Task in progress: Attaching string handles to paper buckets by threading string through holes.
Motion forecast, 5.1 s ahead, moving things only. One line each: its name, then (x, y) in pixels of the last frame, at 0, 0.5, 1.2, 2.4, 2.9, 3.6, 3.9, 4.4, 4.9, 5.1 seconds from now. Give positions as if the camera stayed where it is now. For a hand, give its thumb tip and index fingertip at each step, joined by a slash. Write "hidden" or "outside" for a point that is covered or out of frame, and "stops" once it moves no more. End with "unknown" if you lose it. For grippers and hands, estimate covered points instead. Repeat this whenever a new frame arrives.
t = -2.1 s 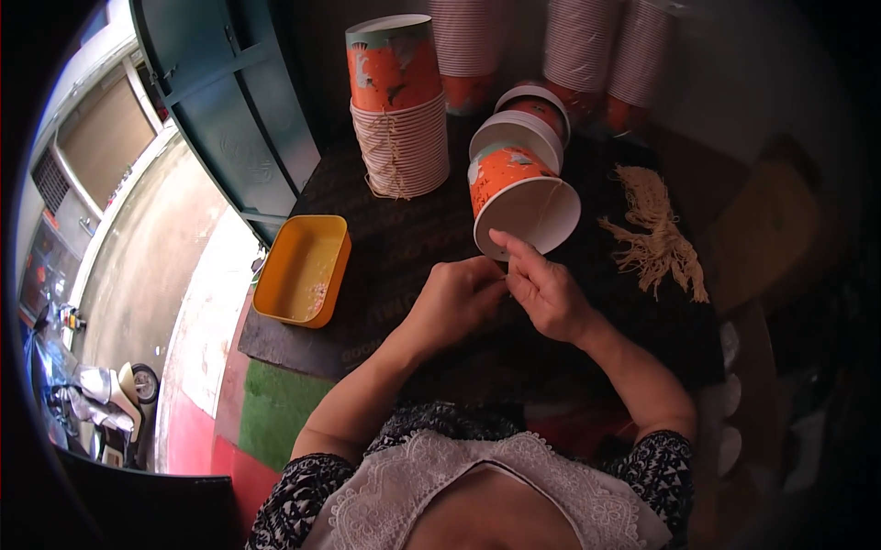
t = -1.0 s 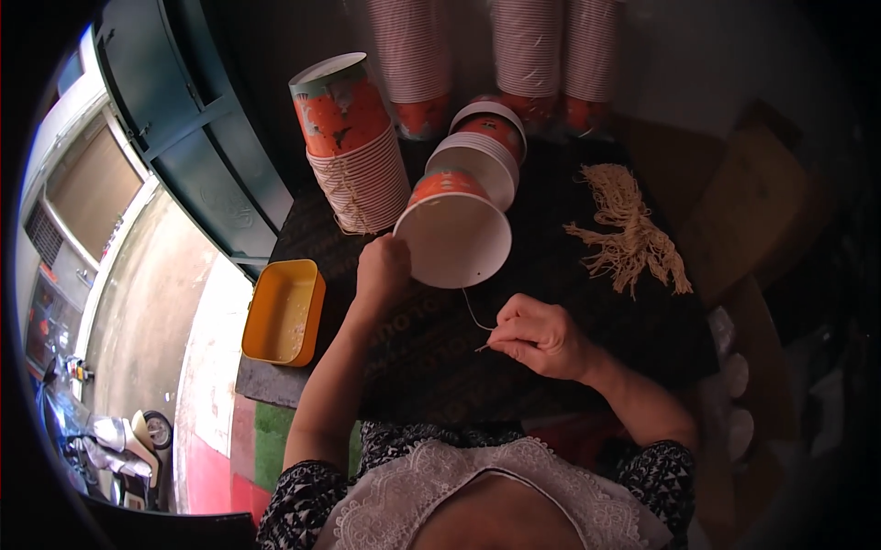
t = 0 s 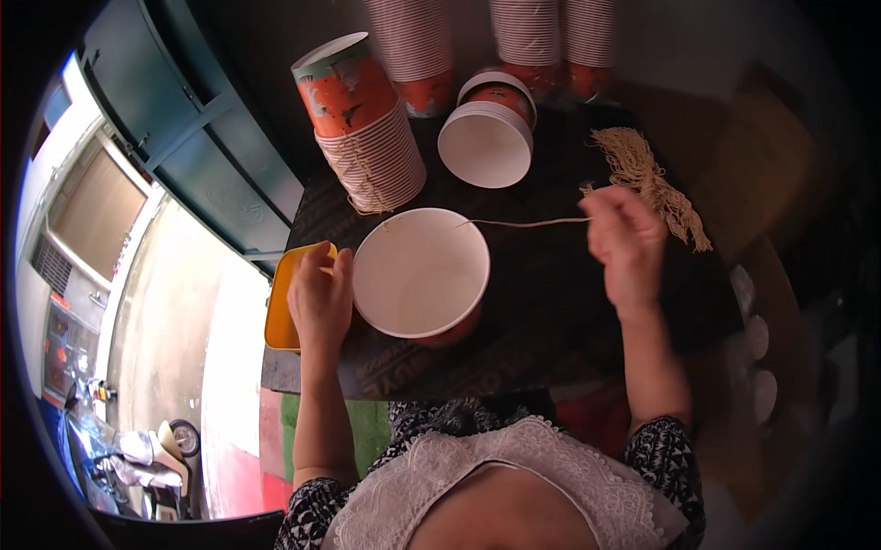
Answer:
orange patterned paper bucket: (421, 275) (421, 275) (421, 275) (421, 275) (421, 275) (421, 261) (419, 265) (413, 264) (430, 226) (436, 229)
beige string handle: (502, 223) (460, 222) (466, 219) (464, 213) (461, 211) (449, 213) (450, 215) (442, 216) (483, 210) (464, 205)
left hand: (346, 253)/(335, 255) (497, 244)/(481, 265) (432, 300)/(429, 279) (398, 305)/(389, 305) (433, 301)/(449, 277) (450, 305)/(452, 293) (451, 305)/(457, 296) (448, 304)/(441, 304) (453, 291)/(446, 291) (453, 287)/(453, 282)
right hand: (598, 199)/(591, 206) (507, 262)/(511, 256) (513, 282)/(515, 282) (484, 328)/(493, 329) (480, 317)/(484, 318) (477, 312)/(480, 307) (476, 314)/(479, 310) (479, 322)/(470, 286) (479, 289)/(489, 291) (480, 280)/(483, 280)

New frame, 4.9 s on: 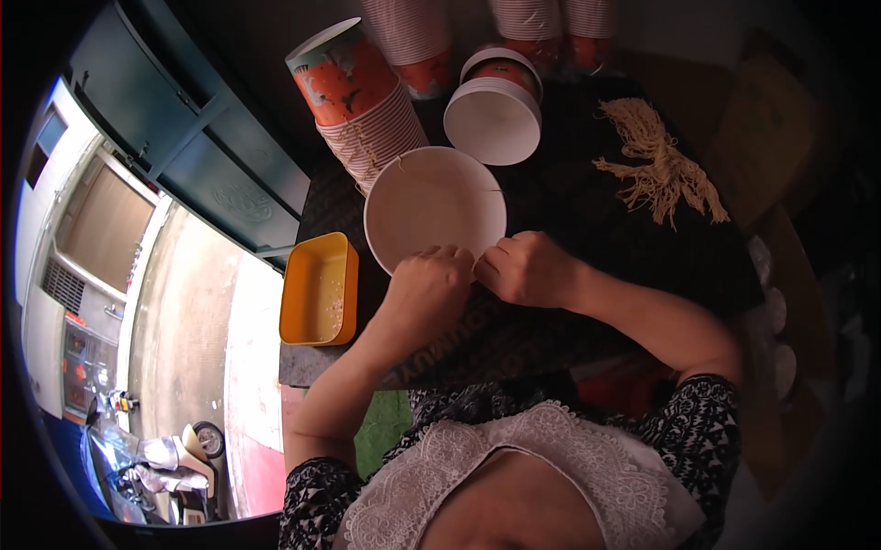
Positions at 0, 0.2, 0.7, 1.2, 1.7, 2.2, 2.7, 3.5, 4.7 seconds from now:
beige string handle: (489, 190) (470, 186) (433, 178) (424, 187) (430, 215) (444, 286) (433, 270) (425, 265) (426, 245)
left hand: (465, 275)/(457, 276) (465, 270)/(464, 266) (482, 242)/(479, 244) (480, 238)/(482, 245) (493, 247)/(489, 235) (490, 245)/(484, 239) (489, 230)/(485, 238) (487, 230)/(481, 231) (482, 243)/(480, 240)
right hand: (491, 271)/(501, 272) (492, 261)/(495, 261) (498, 256)/(489, 241) (507, 238)/(500, 224) (454, 254)/(438, 244) (456, 359)/(443, 353) (492, 220)/(485, 214) (491, 225)/(495, 222) (491, 225)/(487, 220)

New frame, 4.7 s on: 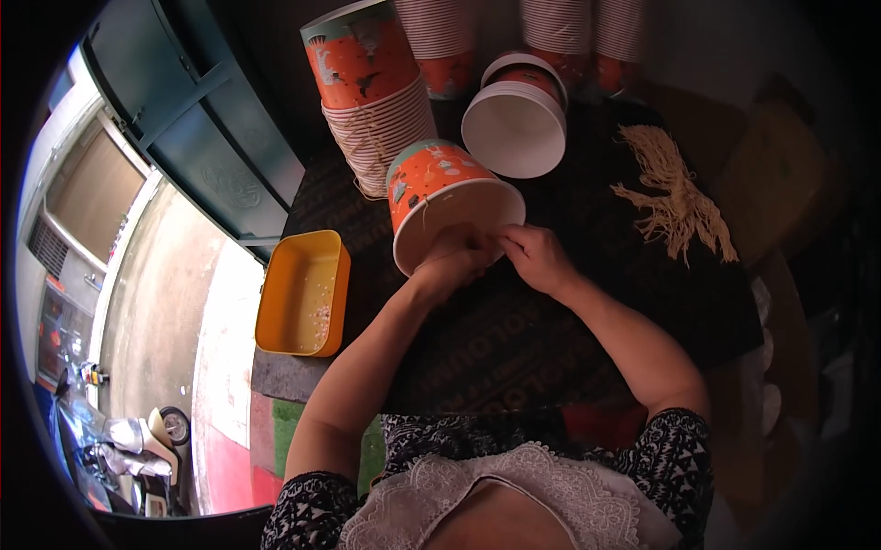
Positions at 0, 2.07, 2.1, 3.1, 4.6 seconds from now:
left hand: (488, 260)/(486, 256) (481, 246)/(478, 242) (480, 246)/(477, 242) (488, 237)/(487, 239) (491, 248)/(489, 240)

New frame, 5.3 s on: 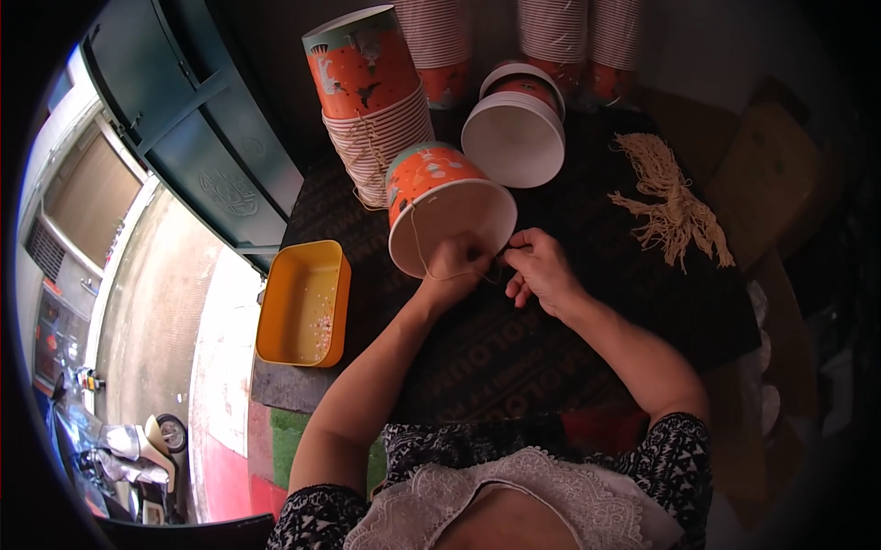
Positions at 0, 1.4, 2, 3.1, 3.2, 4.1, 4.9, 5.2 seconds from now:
beige string handle: (432, 274) (441, 259) (440, 260) (438, 260) (437, 261) (444, 259) (444, 247) (446, 250)

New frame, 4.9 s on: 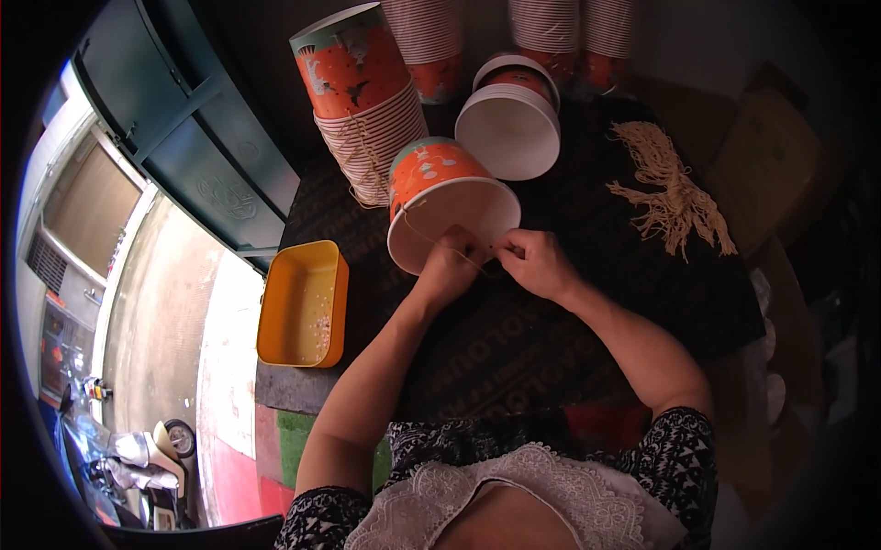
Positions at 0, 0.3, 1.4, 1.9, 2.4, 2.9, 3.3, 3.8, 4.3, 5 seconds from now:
orange patterned paper bucket: (450, 205) (444, 207) (406, 170) (345, 150) (311, 107) (313, 87) (299, 97) (301, 97) (194, 130) (242, 57)
beige string handle: (442, 243) (444, 246) (461, 291) (419, 270) (389, 274) (389, 259) (413, 234) (295, 211) (242, 202) (283, 132)
left hand: (481, 254)/(481, 253) (481, 250)/(477, 255) (275, 187)/(274, 166) (207, 135)/(226, 138) (155, 109)/(176, 117) (161, 87)/(187, 91) (188, 70)/(209, 84) (207, 63)/(218, 83) (149, 105)/(149, 124) (210, 30)/(196, 44)
right hand: (499, 249)/(502, 251) (508, 249)/(514, 253) (507, 191)/(504, 195) (464, 147)/(454, 134) (406, 98)/(430, 99) (421, 82)/(444, 93) (461, 112)/(467, 109) (309, 218)/(318, 198) (439, 303)/(436, 289) (522, 289)/(531, 294)

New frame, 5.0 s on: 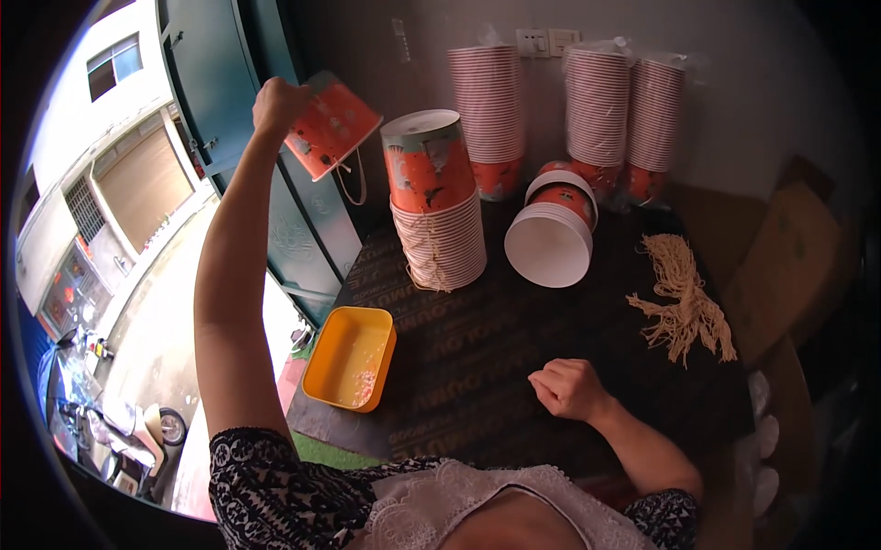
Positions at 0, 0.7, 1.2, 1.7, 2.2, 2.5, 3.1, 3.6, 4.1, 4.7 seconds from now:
orange patterned paper bucket: (330, 124) (395, 112) (416, 124) (423, 138) (426, 150) (427, 158) (431, 160) (424, 160) stops
beige string handle: (355, 201) (426, 158) (420, 193) (419, 199) (425, 217) (426, 224) (426, 234) stops
orange patterned paper bucket: (548, 249) (548, 249) (548, 249) (548, 249) (548, 249) (548, 249) (548, 249) (548, 249) (543, 245) (543, 232)
left hand: (306, 91)/(291, 98) (370, 69)/(358, 73) (412, 85)/(395, 81) (416, 101)/(401, 95) (424, 115)/(410, 108) (426, 125)/(412, 118) (427, 134)/(410, 126) (508, 246)/(495, 235) (506, 251)/(498, 255) (508, 251)/(506, 251)

